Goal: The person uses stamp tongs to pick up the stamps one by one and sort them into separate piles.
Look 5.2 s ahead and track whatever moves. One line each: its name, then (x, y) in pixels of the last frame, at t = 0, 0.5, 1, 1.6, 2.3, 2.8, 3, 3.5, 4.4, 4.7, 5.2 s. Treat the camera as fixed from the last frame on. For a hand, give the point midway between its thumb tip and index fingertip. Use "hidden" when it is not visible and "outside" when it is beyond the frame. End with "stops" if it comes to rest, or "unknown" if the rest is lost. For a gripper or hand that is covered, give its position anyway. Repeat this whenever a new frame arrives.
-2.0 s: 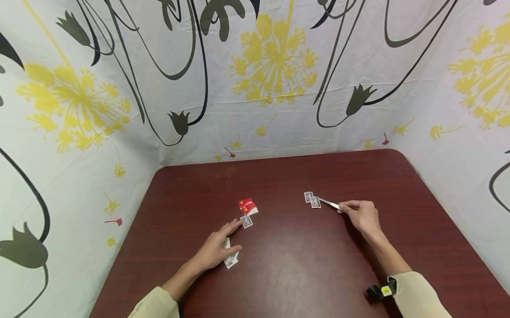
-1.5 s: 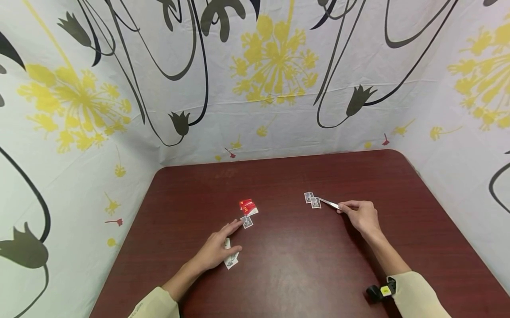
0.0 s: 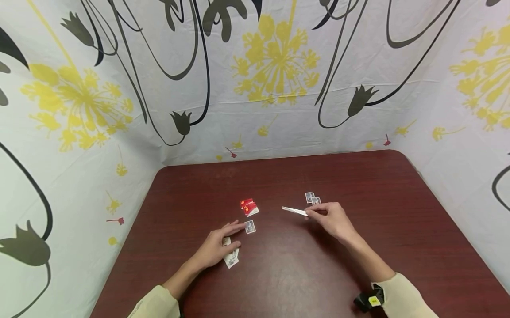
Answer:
metal stamp tongs: (296, 211) (280, 222) (271, 222) (267, 223) (265, 223) (265, 224) (265, 224) (266, 224) (266, 225) (268, 224) (274, 220)
right hand: (310, 212) (293, 222) (283, 222) (279, 222) (277, 223) (276, 223) (276, 222) (276, 223) (276, 223) (278, 222) (285, 218)

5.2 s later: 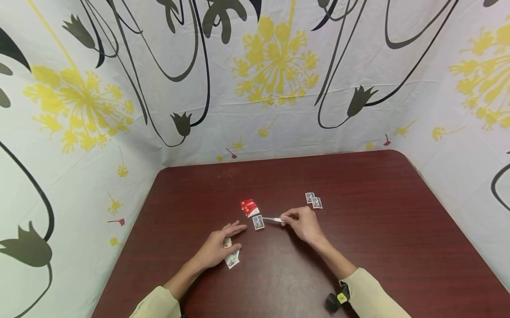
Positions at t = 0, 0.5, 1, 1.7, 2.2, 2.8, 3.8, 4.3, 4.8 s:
metal stamp tongs: (274, 220) (296, 213) (321, 207) (338, 207) (340, 207) (339, 207) (343, 198) (334, 198) (317, 202)
blue-grey stamp with white border: (258, 222) (278, 213) (303, 208) (319, 206) stops
right hand: (286, 218) (308, 212) (334, 207) (350, 206) (353, 206) (352, 206) (357, 200) (348, 202) (332, 207)

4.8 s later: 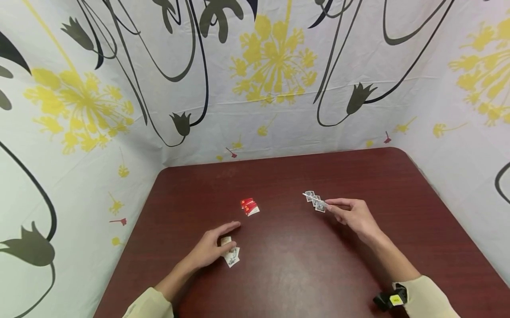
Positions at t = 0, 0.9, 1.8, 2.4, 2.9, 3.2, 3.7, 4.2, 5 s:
metal stamp tongs: (316, 201) (287, 224) (275, 233) (271, 237) (271, 237) (273, 236) (276, 231) (271, 226) (266, 222)
cream and orange portrait stamp: (233, 252) (233, 252) (232, 249) (232, 249) (235, 244) (238, 237) (244, 230) stops
small beige stamp: (226, 241) (226, 241) (228, 241) (228, 240) (231, 235) (234, 228) (241, 220) stops
white stamp with grey picture: (232, 260) (232, 260) (236, 257) (236, 257) (239, 252) (242, 245) (247, 238) stops
left hand: (242, 234) (233, 243) (236, 243) (233, 246) (237, 242) (241, 235) (246, 228) stops
right hand: (331, 205) (302, 226) (290, 235) (285, 238) (287, 238) (289, 237) (291, 234) (285, 226) (279, 221)

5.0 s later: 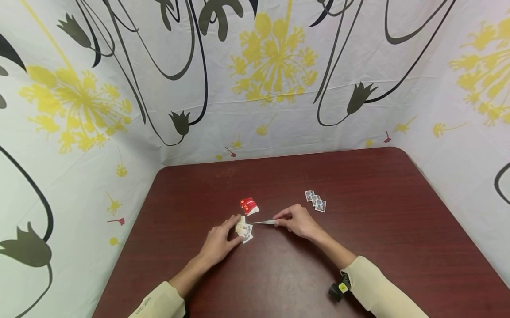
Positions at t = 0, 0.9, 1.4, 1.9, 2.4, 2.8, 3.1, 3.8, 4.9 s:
metal stamp tongs: (266, 222) (265, 227) (264, 227) (264, 229) (266, 230) (267, 233) (267, 234) (269, 224) (265, 221)
right hand: (278, 222) (278, 227) (277, 227) (277, 226) (279, 228) (280, 232) (280, 233) (283, 224) (278, 221)

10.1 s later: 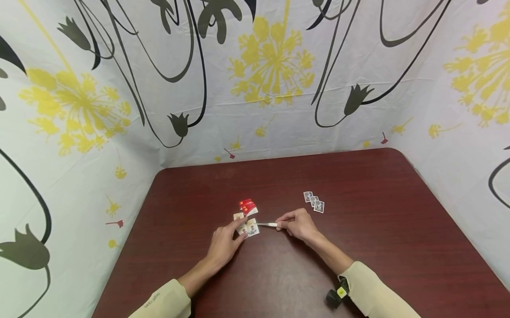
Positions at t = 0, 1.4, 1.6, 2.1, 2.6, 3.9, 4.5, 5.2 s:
metal stamp tongs: (269, 224) (320, 227) (325, 229) (333, 232) (340, 234) (339, 229) (339, 225) (307, 222)
cream and orange portrait stamp: (253, 227) (302, 226) (306, 227) (313, 229) (319, 232) stops
right hand: (282, 224) (334, 229) (339, 231) (347, 234) (354, 236) (354, 230) (356, 227) (323, 225)

